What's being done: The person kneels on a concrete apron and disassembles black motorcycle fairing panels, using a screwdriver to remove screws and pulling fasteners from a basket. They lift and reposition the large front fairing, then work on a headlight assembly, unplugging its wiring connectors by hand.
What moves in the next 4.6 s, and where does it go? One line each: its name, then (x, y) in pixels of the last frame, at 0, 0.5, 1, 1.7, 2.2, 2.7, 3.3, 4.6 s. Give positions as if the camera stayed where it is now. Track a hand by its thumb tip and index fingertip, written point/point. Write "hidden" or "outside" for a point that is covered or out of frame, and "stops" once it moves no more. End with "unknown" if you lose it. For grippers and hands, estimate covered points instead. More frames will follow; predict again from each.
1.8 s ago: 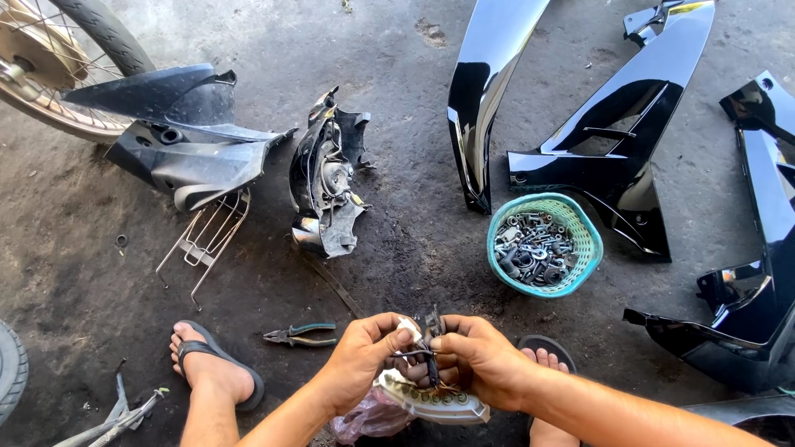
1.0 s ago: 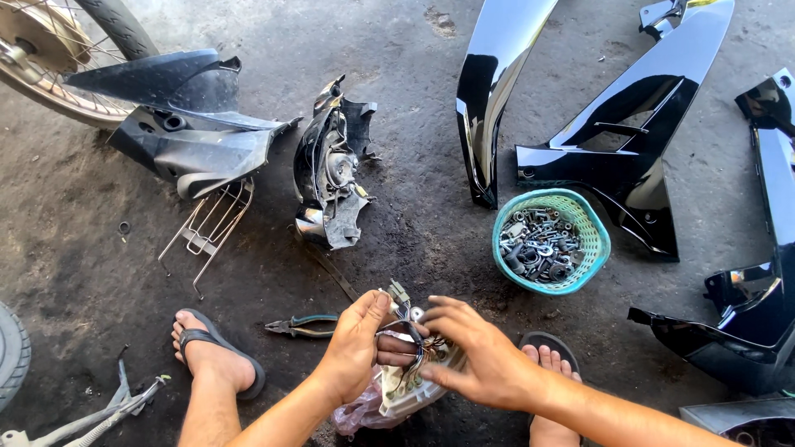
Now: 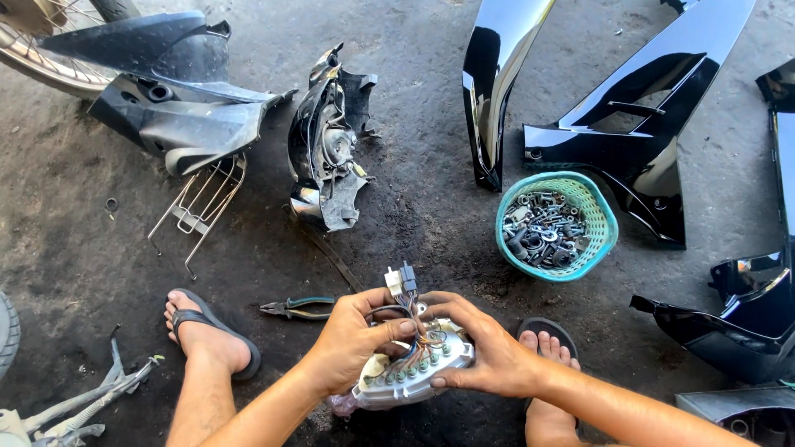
white speedometer cluster with wiring harness: (414, 365) (420, 350) (427, 341) (418, 361) (421, 363) (420, 362) (420, 387) (457, 411)
left hand: (410, 323)/(418, 306) (413, 321)/(417, 298) (415, 335)/(421, 308) (402, 305)/(412, 307) (406, 319)/(412, 311) (406, 323)/(409, 318) (404, 315)/(419, 303) (421, 319)/(419, 324)
right hand: (436, 388)/(422, 316) (438, 375)/(444, 322) (442, 375)/(458, 326) (449, 372)/(460, 329) (450, 371)/(460, 327) (449, 371)/(460, 329) (455, 356)/(451, 333) (433, 360)/(423, 357)

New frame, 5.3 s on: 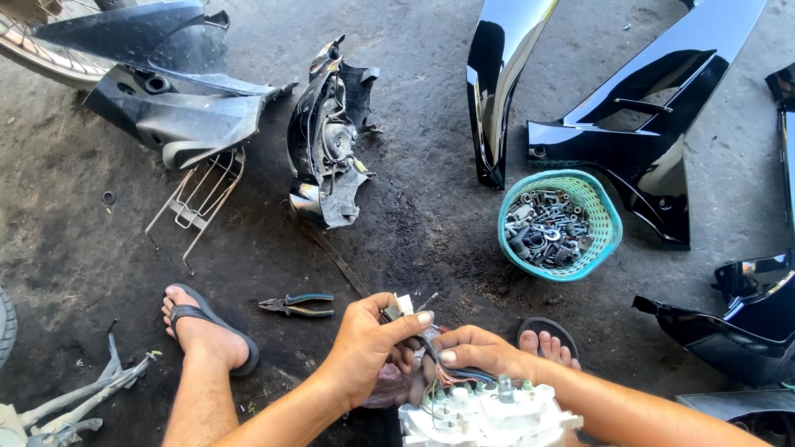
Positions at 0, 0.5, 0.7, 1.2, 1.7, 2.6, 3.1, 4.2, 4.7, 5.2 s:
white speedometer cluster with wiring harness: (482, 416) (485, 415) (472, 413) (467, 412) (463, 406) (456, 394) (453, 350) (424, 368) (422, 368) (423, 357)
left hand: (424, 315)/(416, 321) (435, 343)/(424, 296) (438, 340)/(419, 304) (425, 316)/(420, 289) (426, 334)/(417, 282) (431, 332)/(428, 317) (410, 319)/(412, 316) (417, 315)/(415, 307) (425, 317)/(424, 314) (422, 314)/(414, 312)
right hand: (445, 358)/(432, 371) (453, 351)/(436, 355) (449, 364)/(430, 367) (447, 362)/(438, 369) (446, 356)/(428, 361) (433, 345)/(434, 335) (431, 341)/(434, 320) (429, 339)/(435, 326) (428, 332)/(429, 318) (429, 330)/(430, 318)

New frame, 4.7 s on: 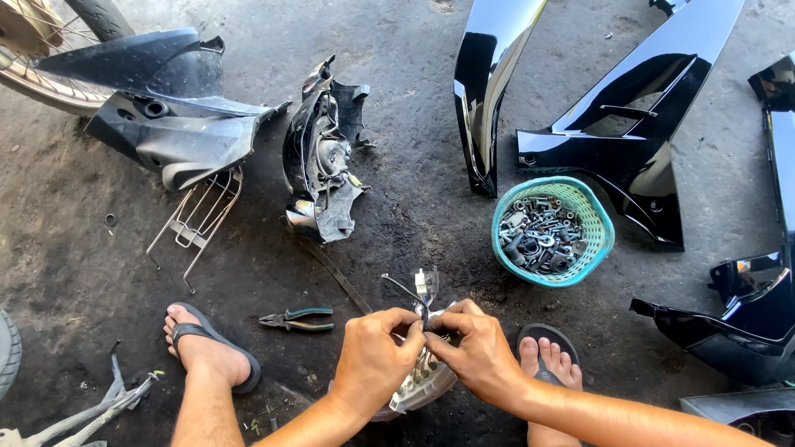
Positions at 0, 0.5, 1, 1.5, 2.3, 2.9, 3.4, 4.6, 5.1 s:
white speedometer cluster with wiring harness: (420, 375) (421, 364) (419, 360) (416, 345) (450, 432) (420, 385) (434, 412) (440, 427) (427, 368)
left hand: (420, 324)/(420, 321) (418, 321)/(410, 319) (424, 320)/(421, 318) (418, 317)/(419, 315) (408, 370)/(411, 355) (403, 362)/(411, 345) (401, 361)/(400, 360) (385, 351)/(390, 357) (388, 365)/(394, 372)
right hand: (425, 339)/(426, 325) (426, 337)/(428, 325) (428, 340)/(425, 331) (432, 340)/(432, 327) (428, 432)/(441, 415) (425, 346)/(426, 343) (442, 390)/(431, 385) (433, 414)/(421, 406) (428, 325)/(424, 333)

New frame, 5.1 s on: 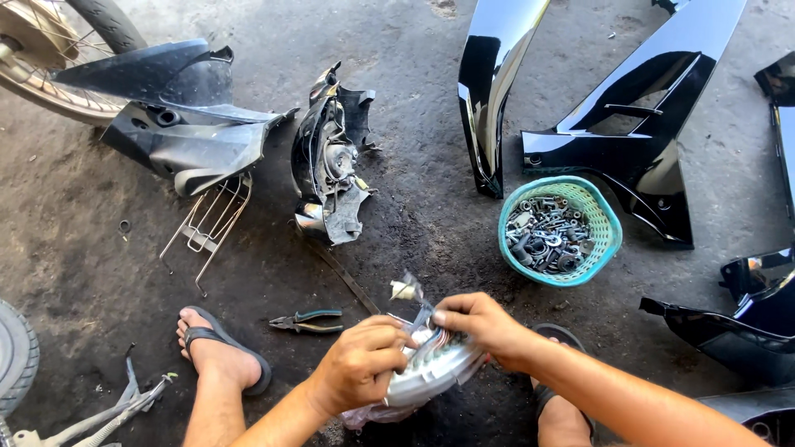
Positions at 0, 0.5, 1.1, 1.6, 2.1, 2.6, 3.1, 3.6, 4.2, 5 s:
white speedometer cluster with wiring harness: (431, 366) (451, 415) (431, 354) (437, 397) (442, 410) (429, 372) (447, 419) (434, 372) (416, 367) (426, 366)
left hand: (393, 361)/(398, 367) (388, 331)/(386, 336) (363, 348)/(370, 353) (373, 333)/(381, 332) (402, 336)/(406, 331) (364, 338)/(369, 343) (398, 328)/(421, 321) (350, 284)/(362, 271) (376, 326)/(388, 297) (423, 360)/(422, 344)
right hand: (432, 323)/(428, 331) (447, 401)/(439, 398) (443, 310)/(437, 321) (435, 370)/(432, 369) (417, 394)/(424, 391) (443, 326)/(432, 322) (422, 416)/(432, 410) (439, 333)/(432, 334) (439, 328)/(426, 328) (442, 315)/(436, 325)

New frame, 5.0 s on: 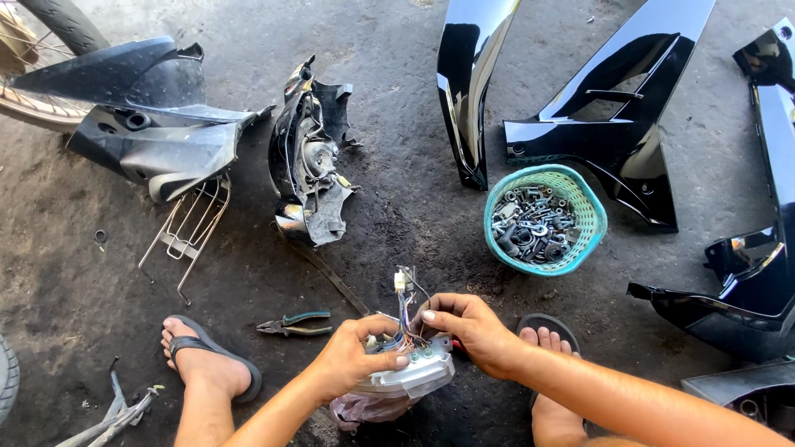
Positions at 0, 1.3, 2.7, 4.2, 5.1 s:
white speedometer cluster with wiring harness: (410, 366) (390, 393) (401, 397) stops
left hand: (406, 361)/(406, 344) (381, 403)/(370, 378) (380, 369)/(390, 362) (382, 377)/(387, 366) (386, 378)/(383, 362)
right hand: (425, 314)/(420, 324) (411, 357)/(405, 353) (419, 334)/(412, 350) (413, 360)/(404, 363) (409, 363)/(398, 360)

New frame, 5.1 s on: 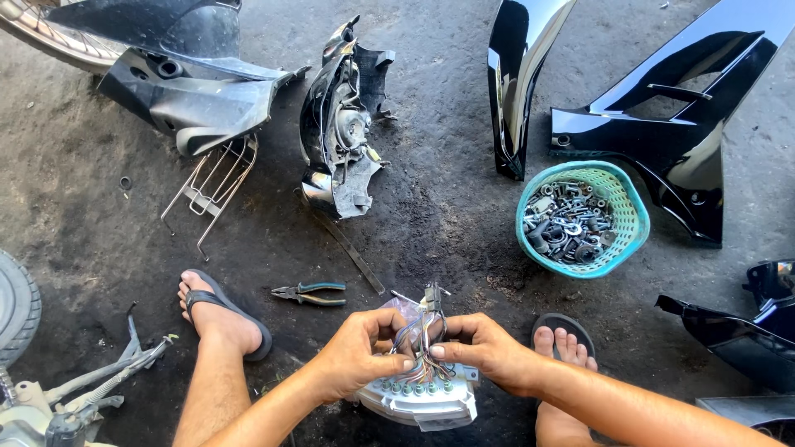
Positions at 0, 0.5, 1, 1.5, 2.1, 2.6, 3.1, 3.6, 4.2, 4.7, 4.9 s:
left hand: (412, 365)/(408, 348) (411, 364)/(413, 346) (418, 361)/(419, 348) (420, 361)/(419, 351) (417, 355)/(428, 350) (418, 348)/(417, 361) (417, 330)/(422, 354) (416, 339)/(420, 352) (420, 368)/(424, 348) (415, 361)/(425, 351) (411, 358)/(423, 351)
right hand: (435, 352)/(422, 347) (436, 350)/(423, 343) (432, 352)/(425, 350) (431, 350)/(433, 349) (435, 348)/(432, 343) (428, 351)/(440, 355) (430, 348)/(426, 349) stops

